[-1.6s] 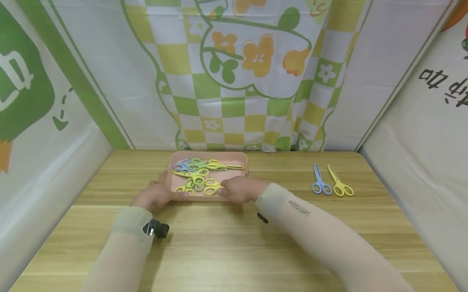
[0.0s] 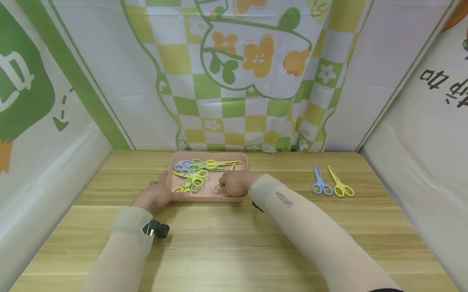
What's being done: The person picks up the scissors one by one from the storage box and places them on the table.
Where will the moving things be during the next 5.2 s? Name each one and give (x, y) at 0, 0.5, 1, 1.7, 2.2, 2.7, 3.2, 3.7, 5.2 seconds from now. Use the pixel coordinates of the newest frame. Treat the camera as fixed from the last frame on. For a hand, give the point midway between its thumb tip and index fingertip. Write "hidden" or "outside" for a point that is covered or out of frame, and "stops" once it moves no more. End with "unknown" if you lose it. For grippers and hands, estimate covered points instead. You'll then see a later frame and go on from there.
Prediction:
yellow scissors: (225, 180) (228, 183) (228, 183) (229, 183) (230, 183) (229, 181) (230, 180) (231, 180) (286, 165)
right hand: (215, 190) (232, 175) (231, 183) (233, 189) (232, 188) (236, 182) (237, 181) (239, 180) (288, 171)

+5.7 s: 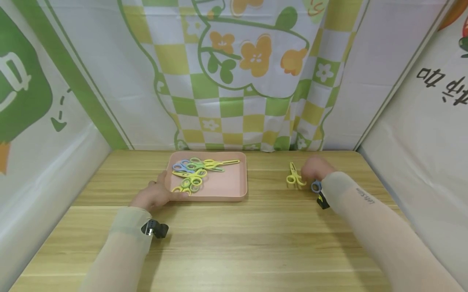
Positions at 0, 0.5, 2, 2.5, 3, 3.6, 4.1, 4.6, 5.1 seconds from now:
yellow scissors: (291, 172) (298, 179) stops

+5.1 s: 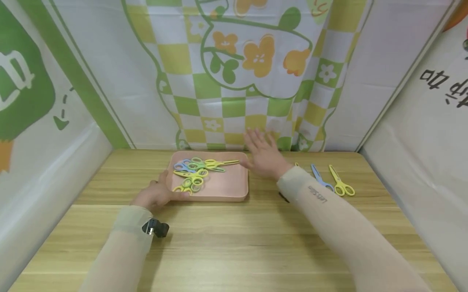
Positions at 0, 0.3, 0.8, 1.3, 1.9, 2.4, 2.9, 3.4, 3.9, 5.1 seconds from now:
yellow scissors: (193, 174) (193, 174) (196, 176) (208, 180) (216, 183) (223, 185) (223, 185) (224, 185) (226, 185) (239, 177)
right hand: (236, 148) (195, 180) (197, 188) (213, 189) (226, 183) (232, 176) (230, 182) (233, 181) (236, 184) (244, 173)

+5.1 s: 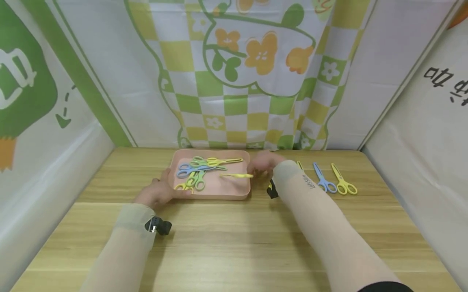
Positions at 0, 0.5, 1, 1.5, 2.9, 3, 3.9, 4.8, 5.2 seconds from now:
yellow scissors: (241, 175) (266, 156) (287, 166) (280, 176) (284, 180) (285, 179) (283, 174) stops
yellow scissors: (220, 161) (220, 161) (220, 161) (220, 161) (220, 161) (220, 161) (220, 161) (217, 166) (222, 175)
right hand: (246, 172) (268, 160) (290, 162) (285, 172) (275, 181) (275, 181) (224, 151) (212, 176) (221, 180)

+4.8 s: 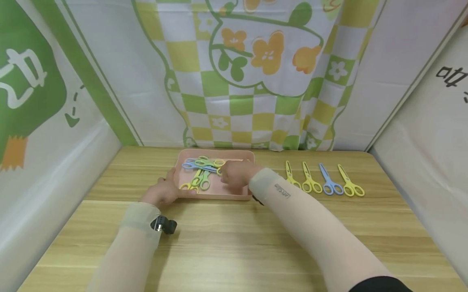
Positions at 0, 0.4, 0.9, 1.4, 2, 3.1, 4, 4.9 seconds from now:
yellow scissors: (222, 166) (227, 175) (240, 179) (239, 179) (241, 172) (271, 169) (269, 179) (268, 179)
right hand: (217, 176) (226, 180) (240, 175) (242, 184) (247, 172) (275, 171) (268, 175) (255, 179)

